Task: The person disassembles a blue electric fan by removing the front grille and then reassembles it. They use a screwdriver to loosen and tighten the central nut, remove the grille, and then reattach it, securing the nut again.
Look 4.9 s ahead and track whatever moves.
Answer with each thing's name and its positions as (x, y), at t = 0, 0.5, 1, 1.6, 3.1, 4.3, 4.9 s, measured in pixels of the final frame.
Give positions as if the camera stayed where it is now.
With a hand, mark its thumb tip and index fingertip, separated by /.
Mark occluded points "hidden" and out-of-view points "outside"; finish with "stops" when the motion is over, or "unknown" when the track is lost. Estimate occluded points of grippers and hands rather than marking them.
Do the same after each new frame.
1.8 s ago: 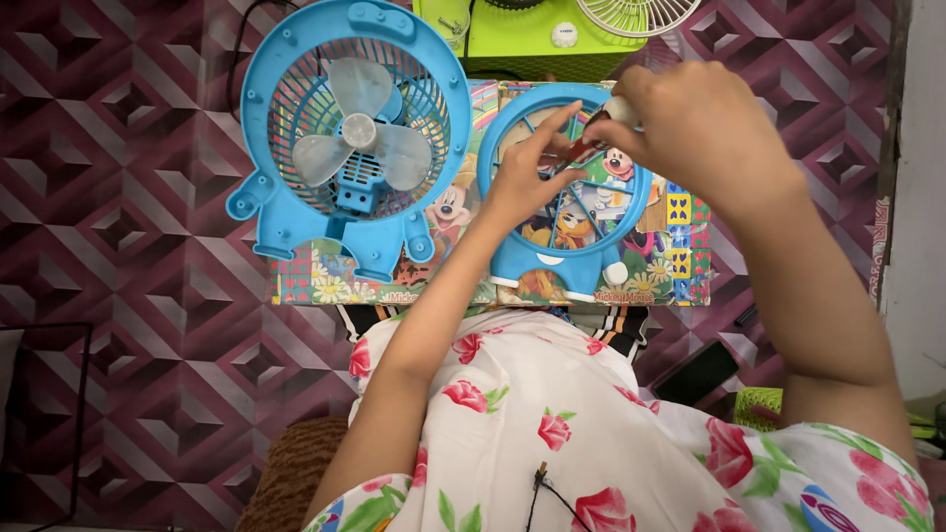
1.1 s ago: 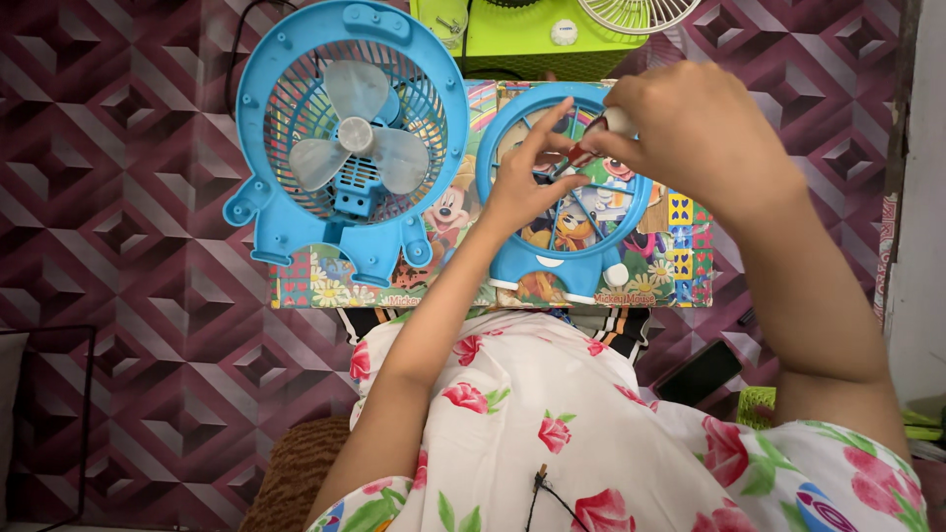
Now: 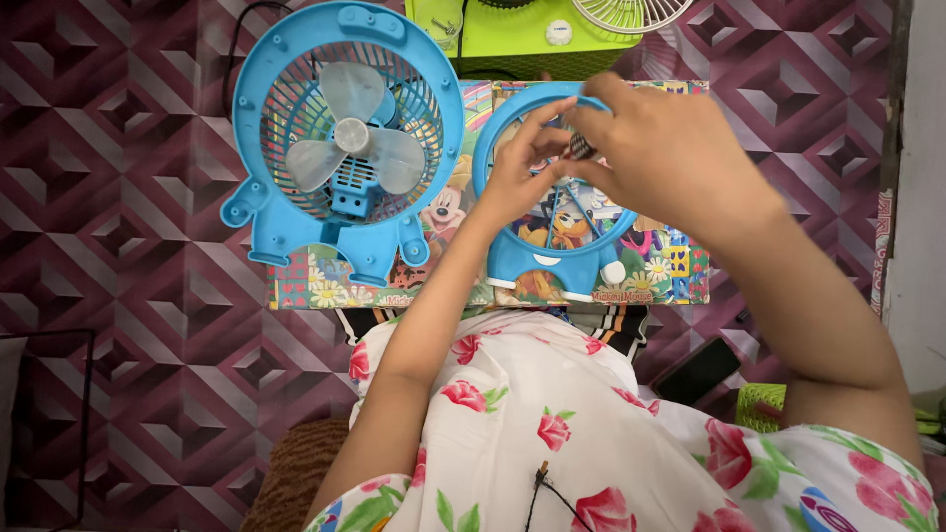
screwdriver with stars-and-stripes handle: (579, 148) (570, 153) (575, 149) (584, 140) (587, 140) (659, 165) (652, 153)
left hand: (577, 165)/(566, 100) (588, 173)/(574, 95) (594, 181)/(557, 75) (587, 166)/(549, 70) (570, 197)/(552, 99) (557, 193)/(580, 135) (559, 26)/outside
right hand: (581, 170)/(587, 127) (558, 141)/(602, 118) (578, 152)/(610, 121) (609, 130)/(598, 116) (563, 157)/(588, 102) (724, 191)/(725, 172) (709, 178)/(714, 167)

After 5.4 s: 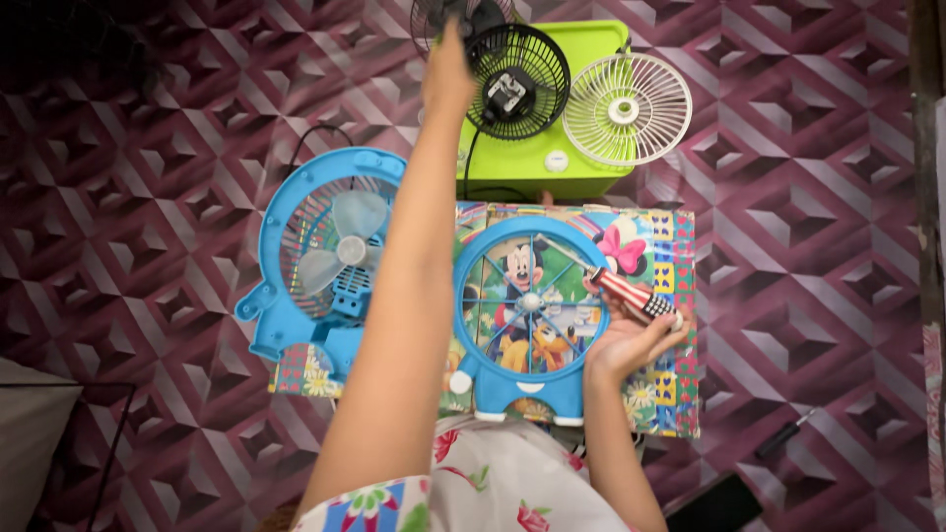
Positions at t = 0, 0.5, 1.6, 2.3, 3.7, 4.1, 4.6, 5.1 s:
screwdriver with stars-and-stripes handle: (616, 287) (610, 276) (607, 282) (632, 301) (602, 371) (601, 373) (586, 360) (594, 368)
left hand: (462, 69)/(455, 28) (444, 119)/(429, 73) (454, 109)/(456, 95) (467, 307)/(453, 256) (454, 345)/(446, 290) (460, 344)/(437, 296) (450, 344)/(416, 304) (457, 349)/(426, 304)
right hand: (676, 319)/(686, 301) (673, 304)/(678, 288) (667, 308)/(674, 291) (698, 338)/(703, 312) (687, 422)/(702, 373) (688, 430)/(701, 385) (662, 395)/(671, 355) (676, 409)/(688, 365)

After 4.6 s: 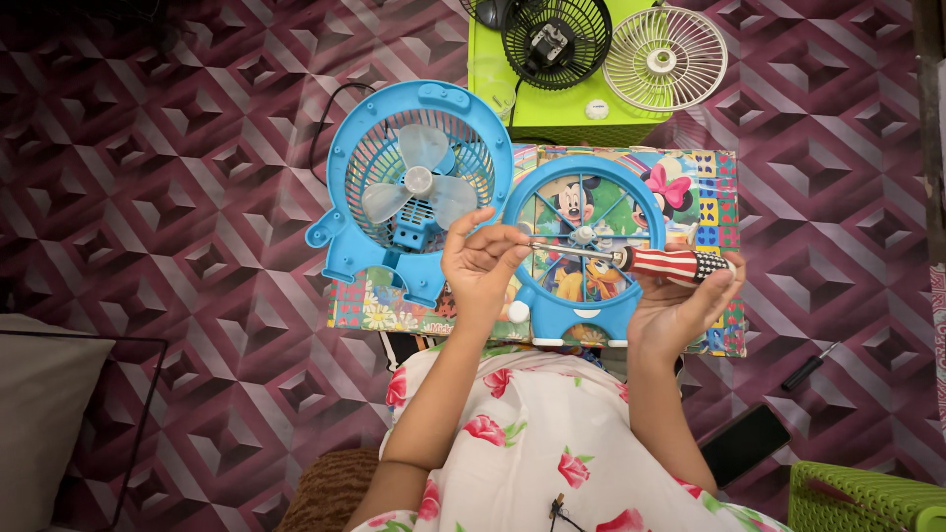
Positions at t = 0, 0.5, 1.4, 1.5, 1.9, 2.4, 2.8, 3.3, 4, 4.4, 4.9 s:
screwdriver with stars-and-stripes handle: (650, 262) (660, 266) (672, 225) (662, 221) (645, 211) (620, 210) (613, 204) (612, 210) (614, 215) (612, 217) (621, 209)
left hand: (524, 250)/(492, 211) (532, 252)/(503, 209) (583, 289)/(577, 236) (584, 289)/(577, 235) (582, 286)/(578, 235) (584, 287)/(578, 235) (583, 287)/(578, 235) (630, 229)/(586, 151) (639, 223)/(622, 140) (638, 226)/(600, 138) (630, 229)/(585, 148)
right hand: (732, 276)/(732, 249) (749, 283)/(751, 253) (697, 214)/(750, 197) (683, 207)/(736, 189) (654, 193)/(701, 171) (611, 205)/(644, 173) (618, 202)/(637, 165) (594, 194)/(663, 185) (617, 188)/(642, 167) (613, 194)/(632, 169) (622, 213)/(632, 176)

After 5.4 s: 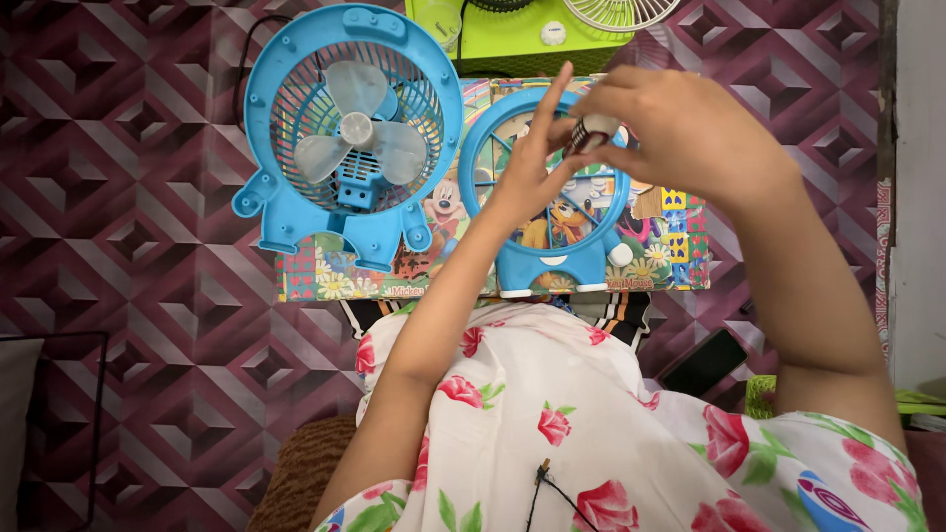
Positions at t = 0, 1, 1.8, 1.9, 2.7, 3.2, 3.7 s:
left hand: (596, 159)/(560, 61) (608, 164)/(581, 71) (599, 157)/(577, 75) (594, 158)/(577, 78) (595, 166)/(565, 67) (569, 186)/(544, 88) (539, 192)/(545, 121)
right hand: (594, 153)/(598, 114) (580, 129)/(639, 105) (585, 121)/(636, 109) (580, 127)/(622, 103) (591, 155)/(577, 118) (583, 152)/(586, 117) (576, 144)/(606, 122)

